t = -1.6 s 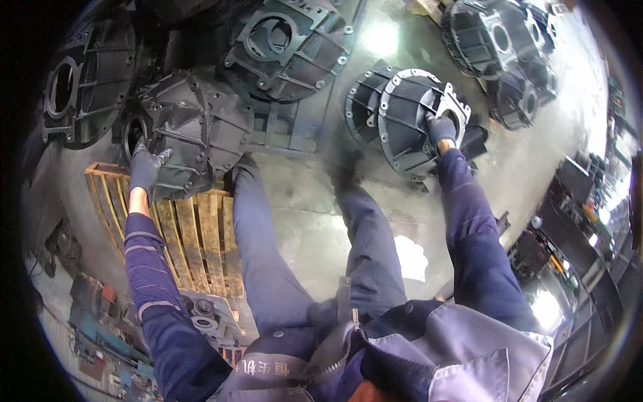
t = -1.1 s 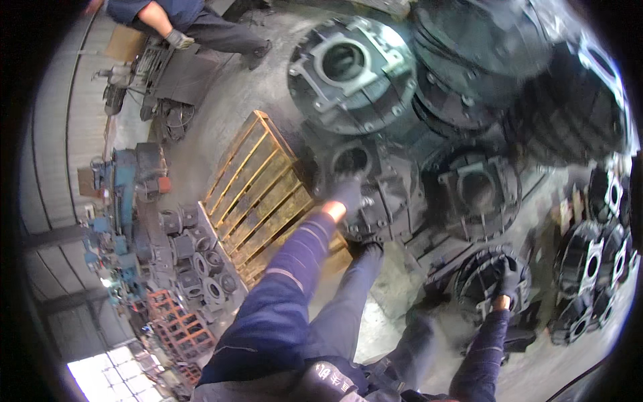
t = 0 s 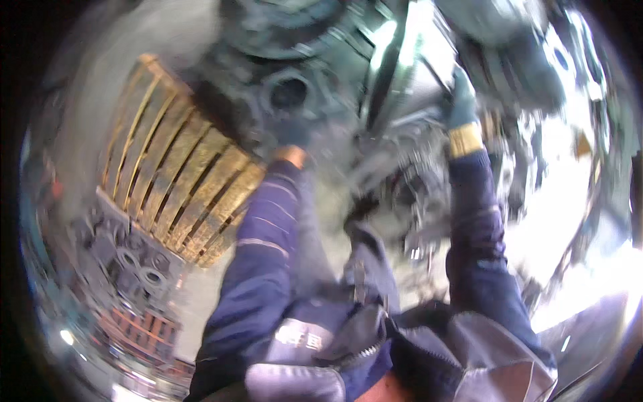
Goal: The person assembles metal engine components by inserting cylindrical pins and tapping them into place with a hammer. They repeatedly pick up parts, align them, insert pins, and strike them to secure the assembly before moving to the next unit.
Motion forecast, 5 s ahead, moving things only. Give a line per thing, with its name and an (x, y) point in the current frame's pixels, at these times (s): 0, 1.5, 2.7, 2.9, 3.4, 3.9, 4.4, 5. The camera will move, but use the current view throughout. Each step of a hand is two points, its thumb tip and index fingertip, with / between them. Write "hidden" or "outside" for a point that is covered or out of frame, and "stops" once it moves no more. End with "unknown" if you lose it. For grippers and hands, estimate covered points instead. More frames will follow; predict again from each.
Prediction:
grey cast metal bell housing: (410, 70) (425, 196) (428, 197) (428, 197) (428, 197) (428, 197) hidden hidden
grey cast metal bell housing: hidden (295, 5) outside outside (390, 136) (450, 218) (433, 206) (440, 207)
left hand: (303, 123)/(299, 126) (300, 131)/(283, 100) (325, 128)/(314, 106) (319, 127)/(313, 101) (271, 140)/(275, 119) (287, 120)/(276, 85) (293, 124)/(286, 87) (308, 140)/(289, 112)
right hand: (456, 67)/(443, 60) (424, 203)/(425, 207) outside outside (436, 127)/(419, 140) (464, 218)/(457, 224) (433, 208)/(428, 211) (384, 154)/(388, 146)

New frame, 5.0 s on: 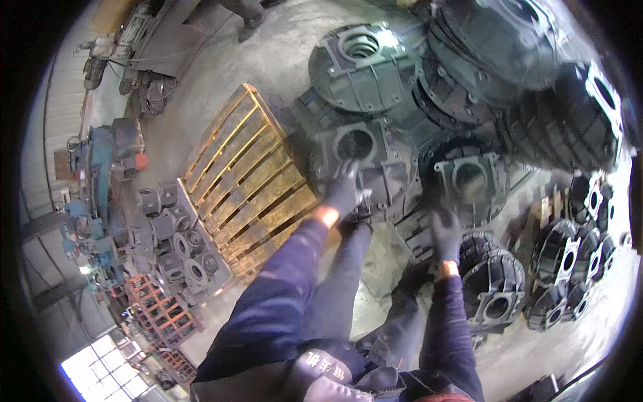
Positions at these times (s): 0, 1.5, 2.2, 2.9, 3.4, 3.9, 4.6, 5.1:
grey cast metal bell housing with side boss: (360, 68) (382, 164) (416, 364) outside outside (492, 395) (503, 370) (497, 341)
left hand: (367, 191)/(355, 161) (360, 183)/(356, 165) (408, 376)/(408, 368) outside outside outside (502, 386)/(497, 382) (500, 351)/(491, 345)
right hand: (435, 215)/(442, 209) (412, 179)/(420, 159) (405, 383)/(406, 378) outside outside outside (488, 377)/(488, 377) (479, 348)/(478, 349)

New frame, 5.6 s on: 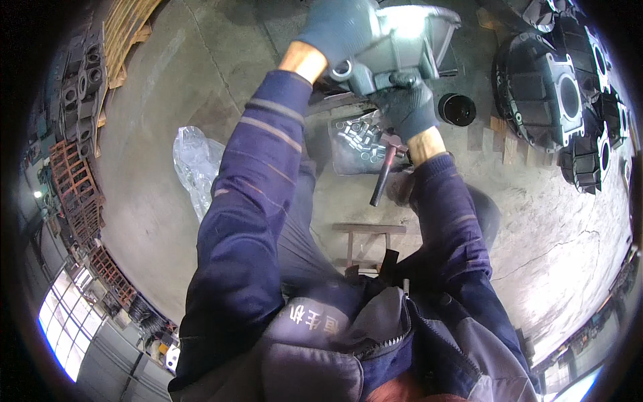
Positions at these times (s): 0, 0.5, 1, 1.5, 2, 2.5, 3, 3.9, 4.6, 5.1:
grey cast metal bell housing with side boss: (400, 45) (382, 42) (362, 63) (365, 67) (373, 33) (375, 63) (359, 61) stops
small brass-lined cylindrical bushing: hidden hidden hidden hidden hidden (406, 81) (413, 101) (455, 124) (436, 122) (409, 107)
left hand: (393, 23)/(364, 21) (375, 17)/(355, 14) outside/(320, 1) outside outside/(321, 13) (374, 47)/(364, 40) (398, 106)/(411, 89) (454, 129)/(461, 101) (410, 127)/(430, 107) (400, 119)/(410, 98)
right hand: (391, 80)/(383, 75) (389, 68)/(382, 64) (410, 105)/(403, 101) (388, 130)/(393, 125) (382, 128)/(387, 130) (414, 88)/(413, 79) (422, 126)/(435, 87) (467, 152)/(478, 108) (436, 138)/(445, 116) (435, 128)/(436, 98)

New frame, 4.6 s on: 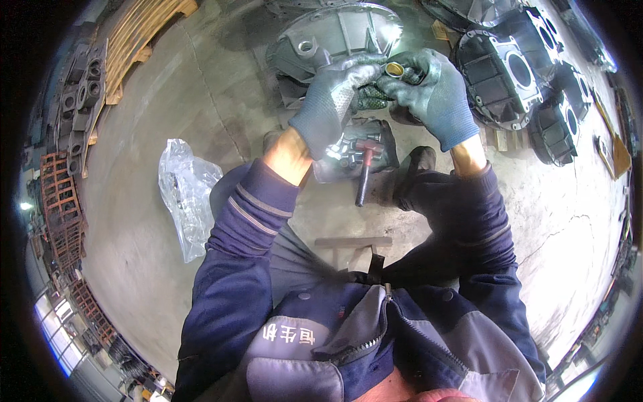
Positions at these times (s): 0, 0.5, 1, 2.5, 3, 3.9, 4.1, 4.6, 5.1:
grey cast metal bell housing with side boss: (335, 42) (335, 42) (335, 42) (328, 76) (328, 78) (339, 43) (339, 42) (339, 45) (336, 47)
small brass-lined cylindrical bushing: (394, 70) (367, 60) (370, 64) (421, 111) (420, 109) (336, 35) (314, 37) (307, 42) (306, 43)
left hand: (372, 69)/(387, 61) (363, 67)/(369, 51) (354, 69)/(361, 53) (266, 18)/(253, 24) (269, 20)/(260, 28) (290, 22)/(289, 33) stops
right hand: (398, 88)/(401, 68) (392, 70)/(391, 56) (384, 76)/(377, 59) (423, 114)/(429, 112) (421, 114)/(427, 113) (357, 42)/(360, 28) (328, 41)/(331, 28) (320, 45)/(322, 33) (315, 45)/(320, 33)

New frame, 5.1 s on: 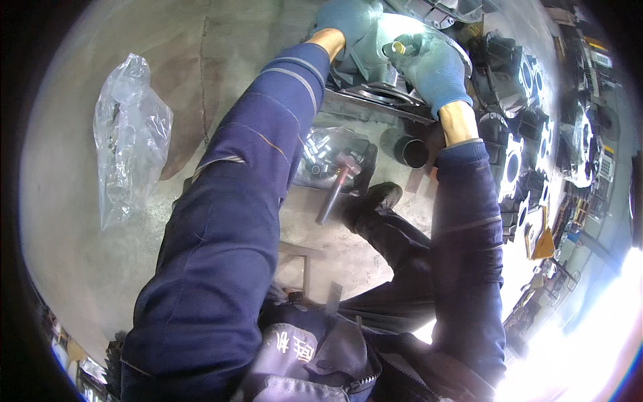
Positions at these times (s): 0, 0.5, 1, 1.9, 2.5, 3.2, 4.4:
red-headed hammer with black grip: (341, 179) (341, 179) (341, 179) (337, 178) (347, 177) (474, 82) (421, 91)
left hand: (377, 3)/(358, 15) (376, 5)/(359, 17) (372, 4)/(353, 12) outside/(336, 4) outside/(340, 5) (373, 4)/(352, 14) (372, 0)/(353, 7)
right hand: (392, 52)/(401, 42) (391, 53)/(398, 42) (386, 132)/(395, 128) (324, 190)/(320, 194) (336, 188)/(331, 197) (435, 120)/(438, 129) (403, 134)/(404, 133)

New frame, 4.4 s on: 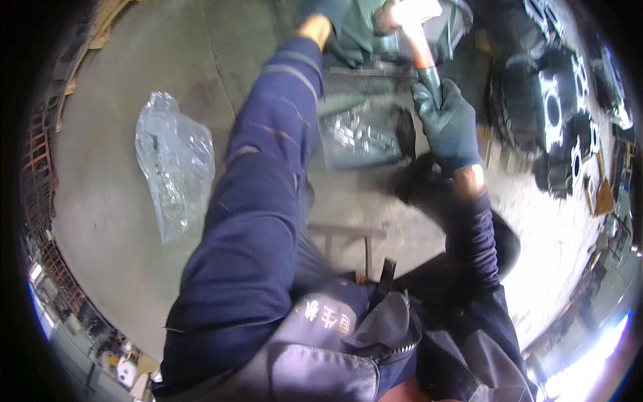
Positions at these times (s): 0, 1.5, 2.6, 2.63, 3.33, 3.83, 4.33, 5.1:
red-headed hammer with black grip: (418, 45) (358, 159) (353, 164) (354, 163) (575, 49) hidden hidden (410, 18)
short steel driver punch: hidden (416, 66) (380, 12) stops
right hand: (416, 93)/(420, 92) (423, 75)/(421, 82) (348, 181)/(349, 187) (347, 179)/(347, 185) (483, 68)/(491, 58) (523, 30)/(520, 23) (571, 24)/(565, 16) (444, 69)/(452, 58)

